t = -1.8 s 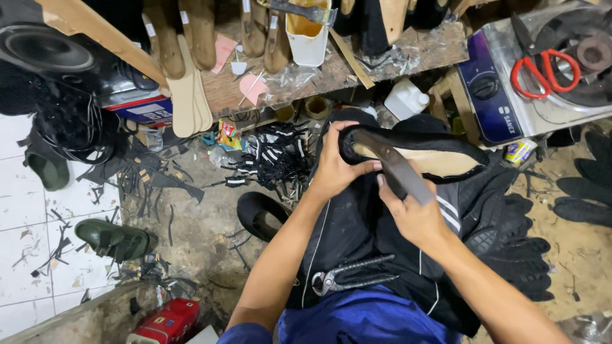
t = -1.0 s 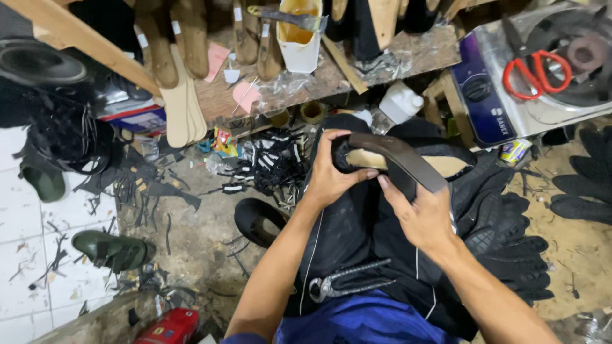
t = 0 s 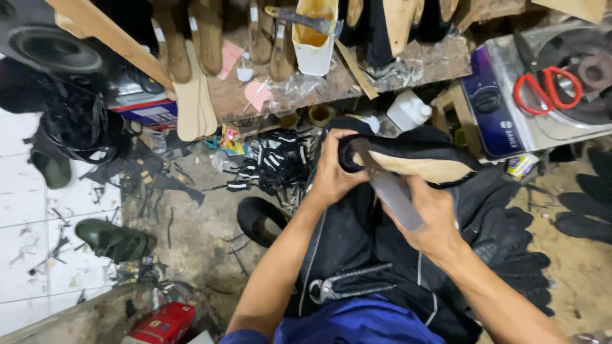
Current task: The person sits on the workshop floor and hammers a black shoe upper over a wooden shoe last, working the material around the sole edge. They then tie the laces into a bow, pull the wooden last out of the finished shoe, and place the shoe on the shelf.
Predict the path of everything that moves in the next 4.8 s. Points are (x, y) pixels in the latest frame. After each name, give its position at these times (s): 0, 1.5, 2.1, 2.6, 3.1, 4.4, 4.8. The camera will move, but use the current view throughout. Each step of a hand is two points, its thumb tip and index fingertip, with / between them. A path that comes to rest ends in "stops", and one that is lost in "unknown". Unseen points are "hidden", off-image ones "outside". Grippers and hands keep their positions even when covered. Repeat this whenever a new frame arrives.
black shoe on wooden last: (409, 161) (402, 167) (394, 171) (389, 172) (386, 176) stops
cobbler's hammer with black handle: (390, 189) (473, 153) (554, 230) (550, 235) (470, 197) (452, 198) (454, 209)
left hand: (375, 171)/(352, 133) (382, 172)/(337, 146) (421, 182)/(412, 138) (412, 182)/(405, 145) (413, 185)/(407, 146) (413, 187)/(406, 147) (411, 190)/(405, 148)
right hand: (385, 200)/(398, 187) (443, 165)/(453, 153) (508, 233)/(510, 225) (495, 223)/(502, 210) (453, 209)/(464, 203) (441, 204)/(454, 205) (436, 213)/(442, 210)

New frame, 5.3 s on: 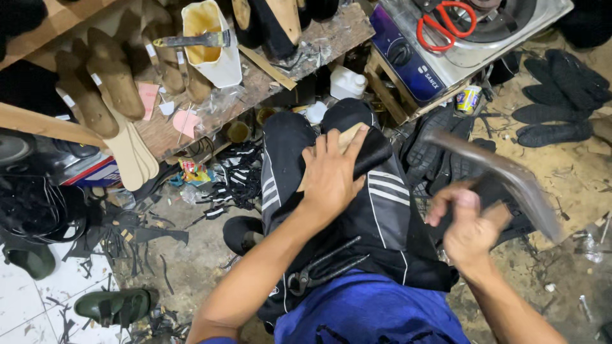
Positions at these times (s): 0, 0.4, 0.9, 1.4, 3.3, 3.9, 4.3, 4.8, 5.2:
black shoe on wooden last: (344, 160) (341, 166) (331, 129) (294, 175) (321, 149) (327, 151) (323, 150) (328, 149) (331, 146)
cobbler's hammer with black handle: (497, 180) (441, 169) (467, 143) (447, 182) (356, 165) (305, 98) (265, 85) (322, 96) (334, 161)
left hand: (362, 181)/(362, 126) (360, 182)/(367, 130) (344, 166)/(318, 97) (312, 195)/(244, 132) (312, 150)/(266, 129) (322, 151)/(274, 131) (317, 150)/(270, 131) stops
right hand: (451, 183)/(440, 197) (427, 182)/(425, 187) (441, 168)/(433, 180) (422, 205)/(418, 203) (348, 223)/(336, 201) (307, 141)/(303, 122) (279, 136)/(299, 120) (320, 128)/(330, 121) (325, 179)/(337, 175)

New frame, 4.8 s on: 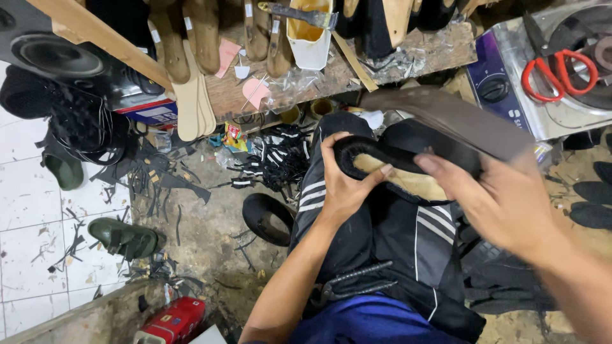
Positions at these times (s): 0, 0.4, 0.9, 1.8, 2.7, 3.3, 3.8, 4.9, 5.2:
black shoe on wooden last: (400, 172) (403, 170) (404, 171) (382, 200) (366, 202) (410, 208) (372, 198) (338, 152) (344, 138)
cobbler's hammer with black handle: (445, 129) (407, 189) (503, 227) outside (452, 276) (466, 293) stops
left hand: (387, 170)/(347, 136) (383, 170)/(347, 135) (386, 168)/(346, 134) (336, 141)/(351, 140) (319, 149)/(334, 151) (366, 202)/(374, 176) (328, 141)/(372, 137) (321, 120)/(316, 100) (351, 123)/(340, 100)
right hand: (427, 160)/(433, 153) (392, 204)/(401, 202) (424, 206)/(418, 200) (542, 297)/(542, 266) (432, 286)/(431, 280) (421, 253)/(438, 192) (426, 269)/(416, 208) (366, 243)/(357, 245) (345, 278)/(351, 258)

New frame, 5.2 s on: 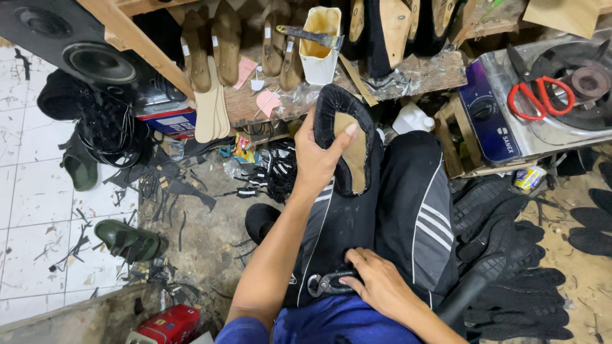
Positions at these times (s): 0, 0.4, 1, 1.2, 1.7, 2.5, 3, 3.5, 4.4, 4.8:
black shoe on wooden last: (346, 140) (349, 155) (348, 235) (348, 239) (350, 250) stops
black strap with bow and buckle: hidden hidden hidden hidden hidden (270, 184) (254, 170) (261, 154) (335, 174) (368, 185)
left hand: (353, 129)/(344, 110) (342, 138)/(350, 122) (345, 179)/(341, 165) (348, 188)/(344, 174) (295, 183)/(290, 176) (271, 182)/(269, 178) (263, 177)/(259, 172) (283, 171)/(278, 166) (321, 168)/(308, 140) (357, 218)/(350, 166)
right hand: (344, 281)/(350, 261) (378, 233)/(370, 222) (353, 311)/(367, 245) (363, 300)/(372, 240) (444, 219)/(446, 211) (441, 218)/(440, 212) (329, 185)/(325, 167) (266, 156)/(271, 153) (358, 189)/(354, 177) (386, 175)/(380, 171)

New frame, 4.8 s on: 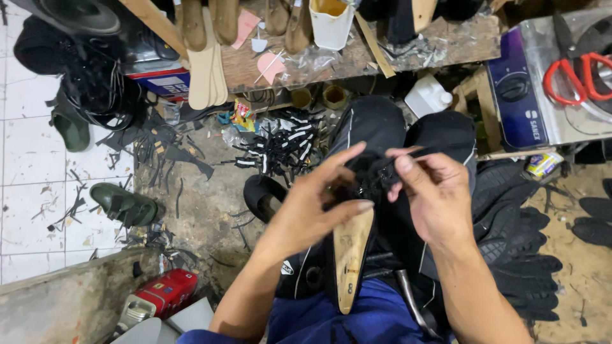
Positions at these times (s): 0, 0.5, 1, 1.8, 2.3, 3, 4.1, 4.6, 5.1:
black shoe on wooden last: (350, 239) (350, 239) (350, 239) (350, 239) (350, 239) (363, 248) (365, 250) stops
black strap with bow and buckle: (378, 173) (375, 184) (367, 195) (356, 201) (355, 205) (371, 210) (371, 214) stops
left hand: (364, 210)/(359, 151) (336, 189)/(342, 167) (331, 187)/(337, 184) (330, 194)/(328, 193) (327, 198)/(325, 194) (340, 205)/(337, 201) (333, 201)/(331, 203) (332, 200)/(330, 205) (335, 202)/(331, 212)
right hand: (400, 163)/(393, 158) (413, 190)/(411, 180) (402, 196)/(399, 191) (384, 205)/(383, 207) (384, 206)/(385, 208) (403, 212)/(404, 215) (411, 210)/(410, 212) (409, 214)/(411, 218) (410, 216)/(413, 221)

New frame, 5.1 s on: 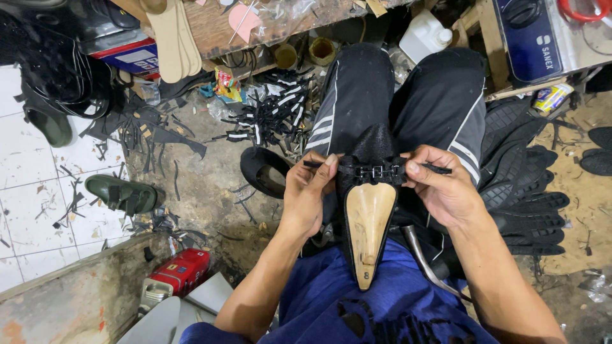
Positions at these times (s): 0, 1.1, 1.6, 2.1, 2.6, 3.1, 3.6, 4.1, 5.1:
black shoe on wooden last: (369, 210) (347, 225) (348, 226) (382, 202) (414, 215) (426, 222) (439, 233) (441, 231) (431, 222)
black strap with bow and buckle: (373, 172) (336, 207) (335, 212) (384, 171) (419, 186) (437, 211) (450, 250) (448, 251) (451, 233)
left hand: (332, 161)/(328, 172) (337, 176)/(355, 181) (346, 174)/(361, 177) (352, 148)/(352, 161) (390, 183)/(390, 183) (413, 208)/(410, 198) (442, 247)/(436, 187) (434, 243)/(418, 233) (436, 240)/(423, 168)
right hand: (412, 166)/(416, 170) (371, 215)/(372, 198) (367, 220)/(340, 172) (406, 140)/(396, 120) (442, 122)/(429, 146) (462, 143)/(452, 175) (493, 191)/(484, 213) (488, 191)/(482, 213) (486, 168)/(476, 198)

